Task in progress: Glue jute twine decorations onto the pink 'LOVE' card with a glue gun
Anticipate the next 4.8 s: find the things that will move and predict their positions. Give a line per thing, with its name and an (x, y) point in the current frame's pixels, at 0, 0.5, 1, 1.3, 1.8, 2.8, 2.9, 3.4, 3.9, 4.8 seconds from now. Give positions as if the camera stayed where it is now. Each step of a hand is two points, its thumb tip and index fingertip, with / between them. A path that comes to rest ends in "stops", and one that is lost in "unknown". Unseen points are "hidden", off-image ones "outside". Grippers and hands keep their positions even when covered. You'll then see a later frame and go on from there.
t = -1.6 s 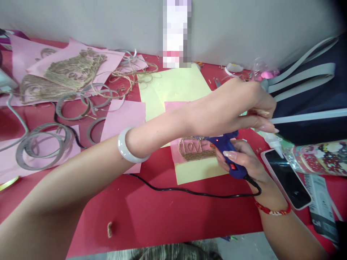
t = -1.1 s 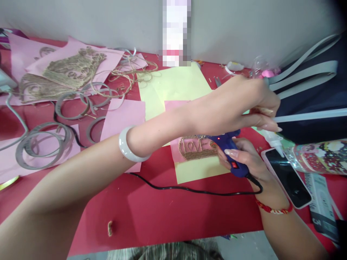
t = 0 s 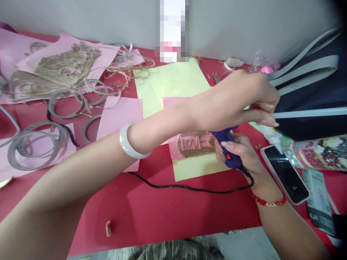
blue hot glue gun: (224, 137) (234, 139) (229, 139) (231, 140) (309, 133) (119, 111) stops
jute twine bow: hidden hidden hidden hidden hidden (199, 124) (204, 123) (210, 123) (204, 127) (195, 125)
left hand: (285, 117)/(253, 122) (338, 109)/(265, 122) (329, 104)/(256, 122) (317, 112)/(263, 120) unknown
right hand: (216, 143)/(222, 150) (222, 145)/(223, 151) (219, 145)/(222, 152) (222, 148)/(223, 154) (260, 147)/(233, 146) (201, 121)/(195, 117) (209, 117)/(202, 119) (213, 120)/(210, 120) (200, 122)/(203, 124) (195, 118)/(199, 125)

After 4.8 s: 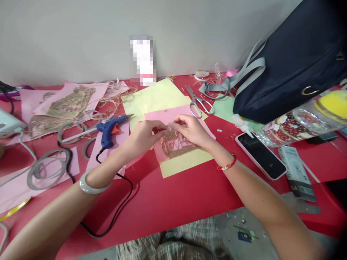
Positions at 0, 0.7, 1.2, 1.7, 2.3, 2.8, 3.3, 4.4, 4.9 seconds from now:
jute twine bow: (170, 129) (166, 132) (167, 132) (168, 132) (166, 133) (166, 133) (166, 135) (164, 138) (164, 138)
left hand: (165, 132)/(168, 134) (161, 137)/(161, 137) (161, 136)/(161, 137) (162, 137)/(161, 139) (163, 137)/(160, 140) (162, 137)/(162, 140) (162, 142)/(165, 141) (165, 145)/(156, 137) (154, 144)/(161, 136)
right hand: (166, 123)/(174, 129) (170, 131)/(175, 132) (169, 131)/(176, 130) (168, 126)/(176, 127) (164, 132)/(176, 130) (165, 132)/(174, 131) (166, 132)/(174, 131) (160, 143)/(169, 147) (163, 143)/(169, 144)

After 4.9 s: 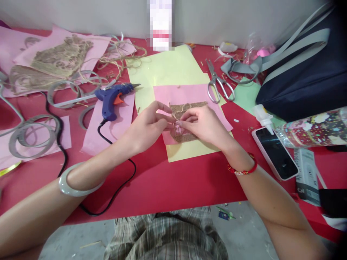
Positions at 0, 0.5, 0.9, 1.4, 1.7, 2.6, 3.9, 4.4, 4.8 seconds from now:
jute twine bow: (175, 118) (178, 117) (179, 116) (180, 113) (180, 113) (182, 112) (182, 111) (182, 110) (185, 109)
left hand: (163, 124)/(172, 116) (166, 132)/(175, 118) (168, 133)/(175, 115) (173, 135)/(178, 121) (174, 136)/(181, 120) (175, 132)/(182, 120) (169, 124)/(174, 107) (173, 128)/(177, 111) (174, 126)/(175, 111)
right hand: (173, 124)/(179, 126) (180, 120)/(184, 120) (183, 114)/(186, 113) (181, 111)/(188, 111) (183, 109)/(188, 110) (185, 112)/(185, 106) (181, 109)/(191, 106) (179, 108)/(191, 108) (206, 80)/(208, 97)

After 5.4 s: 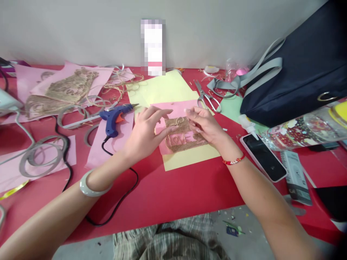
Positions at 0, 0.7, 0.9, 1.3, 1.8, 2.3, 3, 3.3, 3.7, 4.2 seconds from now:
left hand: (174, 126)/(172, 113) (179, 125)/(172, 129) (179, 124)/(173, 130) (178, 129)/(171, 135) (154, 102)/(148, 102) (138, 87)/(136, 92) (211, 224)/(201, 221) (218, 255)/(205, 242) (216, 257)/(202, 240) (209, 246)/(207, 239)
right hand: (185, 110)/(192, 119) (171, 127)/(182, 129) (172, 126)/(182, 129) (188, 129)/(191, 127) (202, 96)/(201, 112) (195, 113)/(207, 111) (180, 124)/(177, 123) (181, 124)/(178, 125) (181, 125)/(178, 127) (182, 121)/(176, 120)

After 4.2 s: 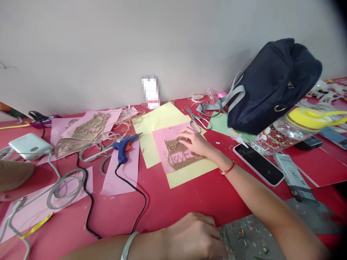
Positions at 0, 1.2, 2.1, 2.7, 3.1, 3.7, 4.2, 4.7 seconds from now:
silver scissors: (195, 119) (195, 119) (194, 119) (195, 107) (188, 96) (182, 100) (166, 102) (169, 107)
left hand: outside/(224, 259) outside/(314, 258) (183, 159)/(181, 142) (176, 147)/(175, 137) (178, 144)/(176, 140) (181, 144)/(178, 142) (179, 142)/(176, 142) (177, 141)/(175, 142)
right hand: (180, 141)/(175, 141) (345, 252)/(329, 232) (197, 128)/(198, 123) (197, 116)/(199, 113) (189, 109)/(192, 106) (181, 110)/(187, 108) (166, 111)/(173, 112) (172, 119)/(176, 116)

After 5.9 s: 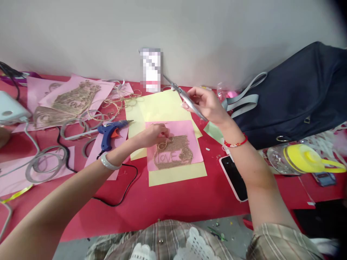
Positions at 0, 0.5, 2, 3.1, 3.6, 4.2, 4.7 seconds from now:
silver scissors: (182, 94) (195, 130) (179, 155) (179, 155) (182, 148) (203, 135) (202, 142)
left hand: (169, 141)/(167, 140) (168, 140)/(167, 140) (167, 139)/(167, 140) (169, 140)/(167, 140) (168, 129)/(165, 130) (123, 102)/(119, 100) (111, 140)/(99, 135)
right hand: (179, 109)/(187, 104) (192, 142)/(200, 136) (181, 160)/(194, 162) (180, 161)/(189, 163) (189, 159)/(196, 160) (206, 140)/(211, 137) (129, 150)/(137, 143)

